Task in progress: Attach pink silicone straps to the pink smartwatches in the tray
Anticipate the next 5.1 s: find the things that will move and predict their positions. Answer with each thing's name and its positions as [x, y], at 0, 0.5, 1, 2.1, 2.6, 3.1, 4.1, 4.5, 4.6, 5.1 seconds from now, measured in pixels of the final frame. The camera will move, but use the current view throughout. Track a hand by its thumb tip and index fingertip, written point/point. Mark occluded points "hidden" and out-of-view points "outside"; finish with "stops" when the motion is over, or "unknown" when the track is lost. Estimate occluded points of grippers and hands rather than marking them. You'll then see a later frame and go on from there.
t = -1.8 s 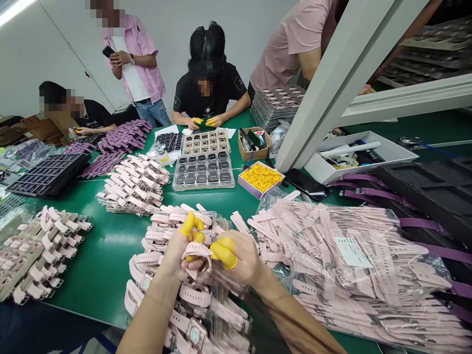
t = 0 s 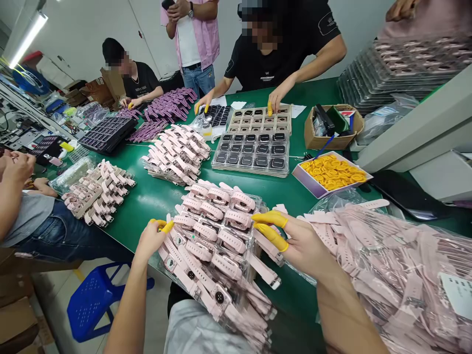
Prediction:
pink smartwatch with strap: [169, 239] [145, 234] [241, 235] [272, 226] [278, 232] [280, 227] [270, 223] [265, 218] stops
left hand: [168, 228]/[167, 226] [134, 229]/[126, 225] [219, 194]/[201, 196] [259, 219]/[268, 204] [263, 221]/[275, 206] [258, 222]/[281, 209] [254, 216]/[272, 202] [258, 213]/[260, 214] [256, 213]/[256, 217] [261, 223]/[276, 208]
right hand: [260, 227]/[253, 222] [262, 227]/[253, 222] [247, 254]/[231, 247] unknown

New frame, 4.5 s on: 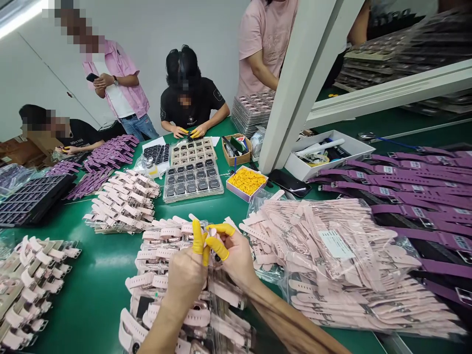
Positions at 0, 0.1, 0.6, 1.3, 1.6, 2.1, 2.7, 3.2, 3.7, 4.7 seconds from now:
pink smartwatch with strap: [208, 248] [208, 248] [209, 249] [179, 248] [177, 248] [180, 249] [203, 249] [195, 249] [192, 254] [201, 251]
left hand: [201, 246]/[205, 245] [199, 246]/[204, 248] [206, 254]/[212, 235] [149, 235]/[158, 230] [154, 237]/[163, 233] [162, 237]/[171, 230] [198, 254]/[200, 232] [186, 244]/[186, 233] [174, 250]/[184, 263] [194, 246]/[194, 260]
right hand: [206, 238]/[207, 232] [202, 241]/[205, 235] [205, 242]/[201, 236] [198, 259]/[197, 246] [199, 259]/[200, 253] [200, 261]/[194, 256] [211, 248]/[210, 234] [202, 257]/[198, 243] [203, 262]/[199, 246] [205, 261]/[201, 244]

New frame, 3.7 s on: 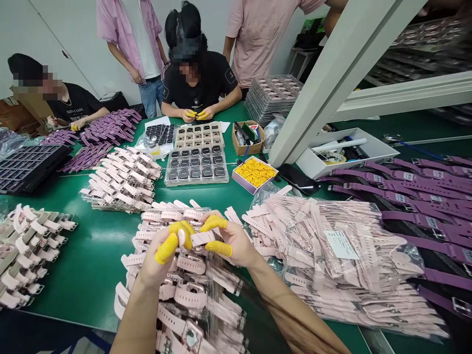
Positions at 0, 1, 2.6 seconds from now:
pink smartwatch with strap: [196, 240] [207, 239] [189, 270]
left hand: [179, 235]/[187, 249] [199, 233]/[197, 246] [180, 252]/[187, 244]
right hand: [207, 249]/[202, 233] [210, 249]/[206, 231] [206, 271]/[200, 252]

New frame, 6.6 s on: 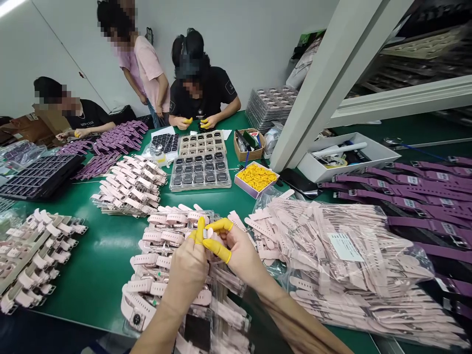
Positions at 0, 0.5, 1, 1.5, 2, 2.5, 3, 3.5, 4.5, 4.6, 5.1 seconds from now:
pink smartwatch with strap: [209, 241] [197, 243] [180, 238] [183, 239] [210, 242] [193, 243] [197, 244] [203, 246] [210, 249] [210, 250] [209, 257]
left hand: [196, 250]/[207, 249] [186, 237]/[195, 223] [157, 225]/[166, 223] [166, 224]/[173, 221] [207, 255]/[209, 228] [185, 235]/[184, 220] [190, 240]/[193, 253] [197, 239]/[196, 250] [204, 245]/[202, 255] [204, 246]/[202, 255] [208, 254]/[202, 242]
right hand: [204, 243]/[205, 231] [202, 244]/[200, 237] [201, 250]/[203, 238] [201, 255]/[197, 248] [222, 240]/[223, 230] [205, 249]/[199, 240] [207, 251]/[204, 236] [211, 258]/[205, 239] [214, 259]/[211, 244] [212, 258]/[210, 246] [217, 268]/[209, 251]

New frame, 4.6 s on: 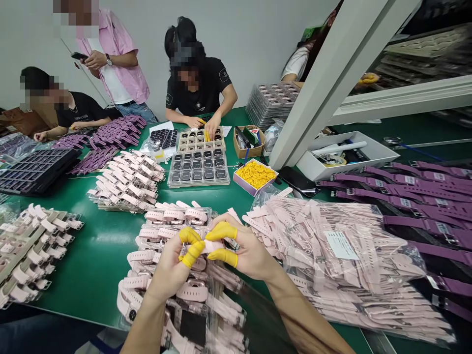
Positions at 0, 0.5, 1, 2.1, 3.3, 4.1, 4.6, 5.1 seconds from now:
pink smartwatch with strap: [207, 248] [205, 256] [200, 263] [194, 253] [198, 346] [187, 331] stops
pink smartwatch with strap: [131, 315] [131, 315] [131, 315] [131, 315] [131, 315] [153, 324] [151, 329] [136, 318]
left hand: [201, 244]/[199, 253] [204, 252]/[199, 239] [199, 243]/[195, 244] [196, 226]/[191, 236] [184, 342]/[204, 337] [128, 325]/[157, 305] [122, 326]/[131, 333] [117, 320]/[121, 315]
right hand: [209, 256]/[207, 243] [213, 266]/[206, 249] [212, 273]/[202, 256] [207, 252]/[202, 251] [220, 275]/[206, 255] [219, 267]/[208, 256] [213, 271]/[202, 262] [188, 324]/[172, 331]

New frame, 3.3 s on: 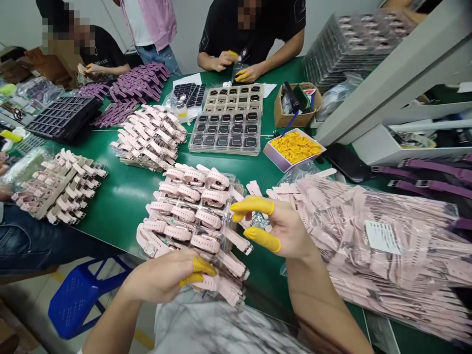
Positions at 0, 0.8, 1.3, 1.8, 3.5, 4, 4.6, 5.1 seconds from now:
pink smartwatch with strap: [207, 281] [197, 269] stops
pink smartwatch with strap: [156, 251] [171, 258] [169, 261] [168, 248] [240, 198] [234, 200] [235, 199] [227, 199]
left hand: [196, 276]/[214, 277] [148, 254]/[172, 246] [143, 254]/[150, 260] [142, 249]/[145, 246] [220, 204]/[237, 183] [212, 202]/[227, 189] [219, 210]/[238, 191] [215, 193]/[222, 190]
right hand: [246, 233]/[233, 212] [245, 225]/[234, 214] [236, 228]/[226, 218] [204, 265]/[188, 267] [241, 200]/[236, 181] [230, 199]/[229, 190] [228, 199]/[227, 193] [224, 202]/[221, 193]

